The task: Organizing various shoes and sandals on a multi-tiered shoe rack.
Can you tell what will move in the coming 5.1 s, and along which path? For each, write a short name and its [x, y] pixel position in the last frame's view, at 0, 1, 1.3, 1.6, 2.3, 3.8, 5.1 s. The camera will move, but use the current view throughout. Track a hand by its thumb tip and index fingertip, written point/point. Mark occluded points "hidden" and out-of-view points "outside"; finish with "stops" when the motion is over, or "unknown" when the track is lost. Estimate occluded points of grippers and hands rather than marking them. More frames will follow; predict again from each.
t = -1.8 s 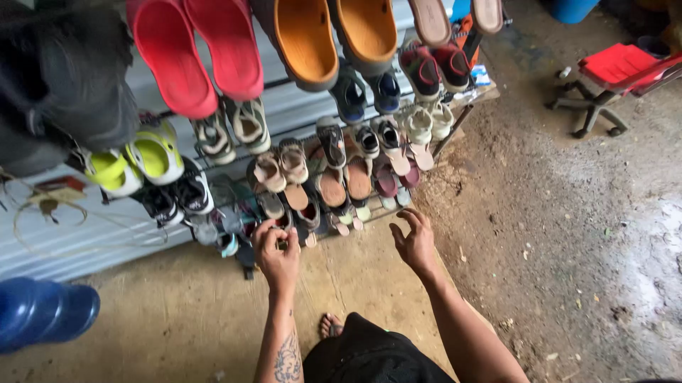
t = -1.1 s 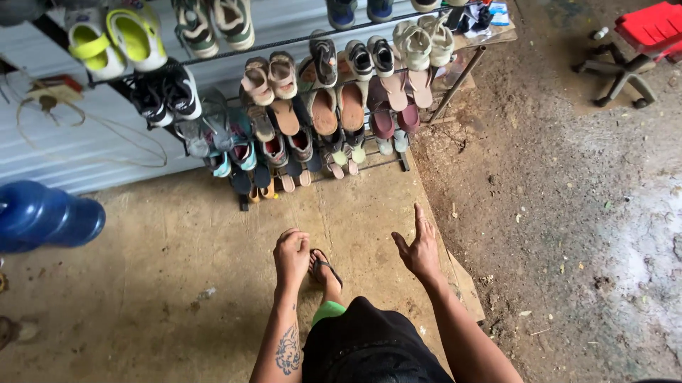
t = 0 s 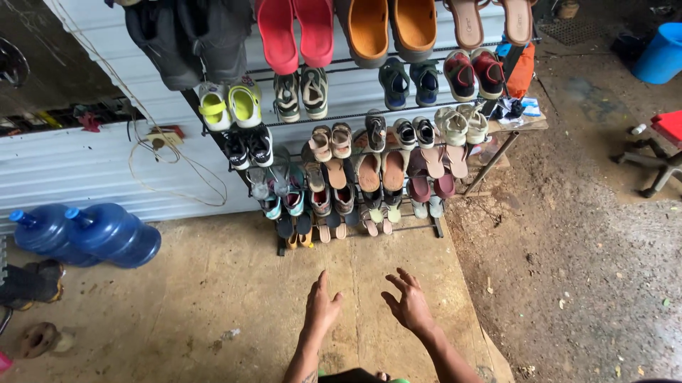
black flip-flop: hidden hidden hidden outside outside outside [234, 180]
left hand: [340, 294]/[321, 270] [256, 291]/[244, 266] [256, 288]/[248, 265] [254, 273]/[249, 253] [205, 221]/[199, 205] outside [250, 226]/[211, 201]
right hand: [384, 295]/[388, 276] [317, 304]/[324, 289] [316, 296]/[325, 281] [321, 233]/[341, 205] outside [293, 7]/outside [256, 167]/[260, 143]

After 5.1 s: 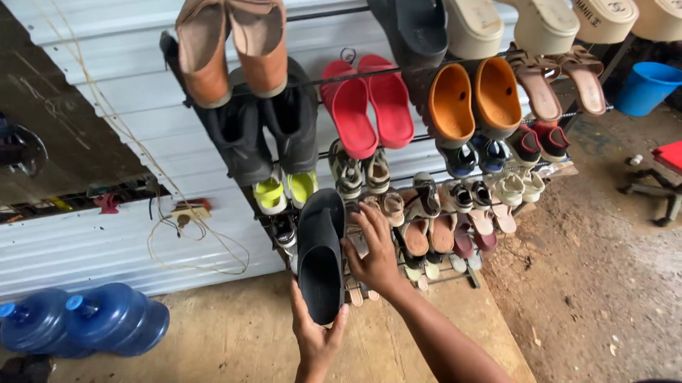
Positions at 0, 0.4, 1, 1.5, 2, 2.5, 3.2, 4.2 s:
black flip-flop: [321, 255] [300, 285] [313, 226] [338, 25] [353, 3] [355, 7] hidden hidden
left hand: [341, 306]/[293, 280] [320, 335]/[274, 307] [331, 288]/[275, 250] [362, 79]/[297, 36] [376, 50]/[312, 20] [382, 65]/[318, 26] [304, 330]/[287, 319] [299, 359]/[293, 353]
right hand: [345, 240]/[354, 214] [327, 280]/[337, 256] [369, 277]/[377, 261] [418, 247]/[424, 233] [436, 231]/[438, 221] [425, 229]/[426, 221] [363, 303]/[363, 295] unknown

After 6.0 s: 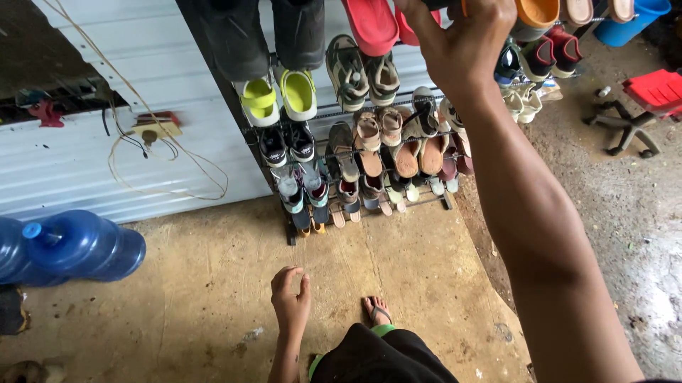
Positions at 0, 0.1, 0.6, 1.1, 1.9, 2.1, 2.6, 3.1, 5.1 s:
black flip-flop: [439, 3] [445, 11] [353, 203] [352, 256] [355, 260] [356, 260] [351, 250] [325, 233] hidden
tan leather loafer: [305, 232] [305, 232] [305, 232] [305, 232] [305, 232] [312, 230] [312, 247] [321, 282] hidden
tan leather loafer: [320, 228] [320, 228] [320, 228] [320, 228] [320, 228] [329, 227] [331, 245] [338, 277] [334, 277]
left hand: [306, 276]/[301, 271] [307, 277]/[302, 273] [307, 296]/[301, 291] [317, 260]/[305, 248] [324, 234]/[318, 223] [326, 238]/[323, 228] [321, 272]/[317, 268] [340, 311]/[338, 307] unknown
right hand: outside [411, 12]/outside [375, 260]/[385, 224] [356, 276]/[362, 262] [353, 283]/[363, 269] [355, 282]/[364, 268] [350, 272]/[359, 258] [323, 253]/[330, 238] [328, 253]/[323, 241]

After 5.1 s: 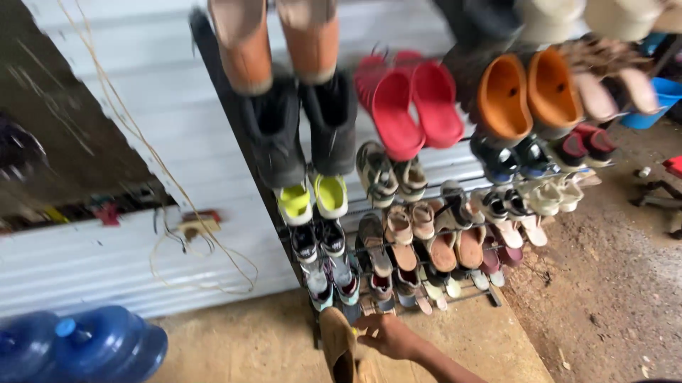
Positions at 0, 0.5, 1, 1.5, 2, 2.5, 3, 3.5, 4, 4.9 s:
black flip-flop: [482, 21] [482, 21] [482, 21] [482, 21] [482, 21] [482, 21] outside outside [448, 166] [379, 334]
tan leather loafer: hidden [352, 246] outside outside outside outside outside outside outside hidden
right hand: [360, 340]/[355, 325] [427, 215]/[419, 191] [490, 58]/[527, 7] [477, 58]/[514, 3] [463, 66]/[504, 2] [456, 71]/[492, 14] [458, 69]/[493, 13] [480, 65]/[527, 7] [444, 264]/[490, 221] [380, 362]/[387, 342]

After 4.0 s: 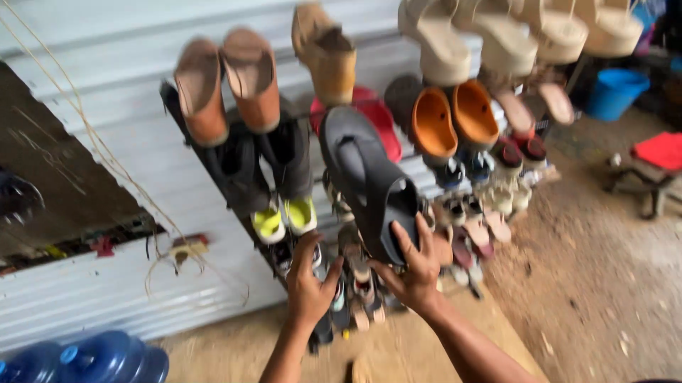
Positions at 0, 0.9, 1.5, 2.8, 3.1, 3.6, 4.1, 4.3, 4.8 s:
black flip-flop: [370, 183] [364, 335] [353, 319] [345, 315] stops
left hand: [338, 258]/[319, 236] outside [351, 366]/[342, 348] [342, 375]/[333, 359] [343, 376]/[335, 359] outside/[358, 373] outside outside outside
right hand: [374, 259]/[401, 223] [366, 361]/[372, 342] [349, 338]/[354, 321] [342, 328]/[350, 303] [341, 329]/[353, 307] [374, 376]/[388, 367] outside/[383, 377] outside/[382, 367] outside/[387, 378]

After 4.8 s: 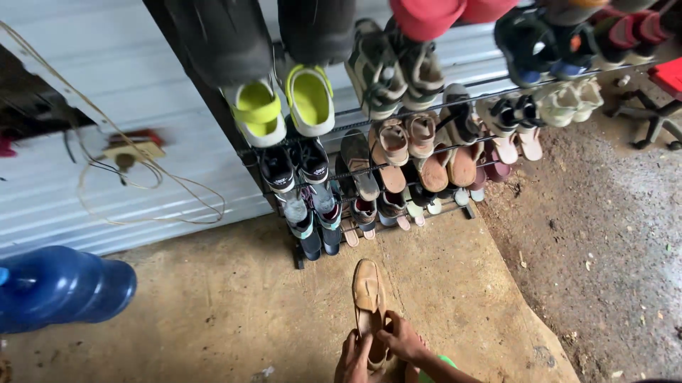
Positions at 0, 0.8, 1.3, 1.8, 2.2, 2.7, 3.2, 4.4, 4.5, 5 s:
tan leather loafer: [370, 312] [362, 315] [428, 281] hidden outside outside outside outside hidden hidden
left hand: [380, 370]/[369, 327] [353, 378]/[336, 354] [391, 366]/[365, 340] [663, 161]/[672, 86] outside outside outside [383, 115]/[341, 81] [362, 166]/[348, 155] [368, 248]/[365, 246]
right hand: [378, 334]/[387, 312] [359, 336]/[375, 280] [408, 312]/[412, 242] outside outside outside outside [516, 129]/[520, 109] [497, 168]/[495, 155] [470, 238]/[469, 231]

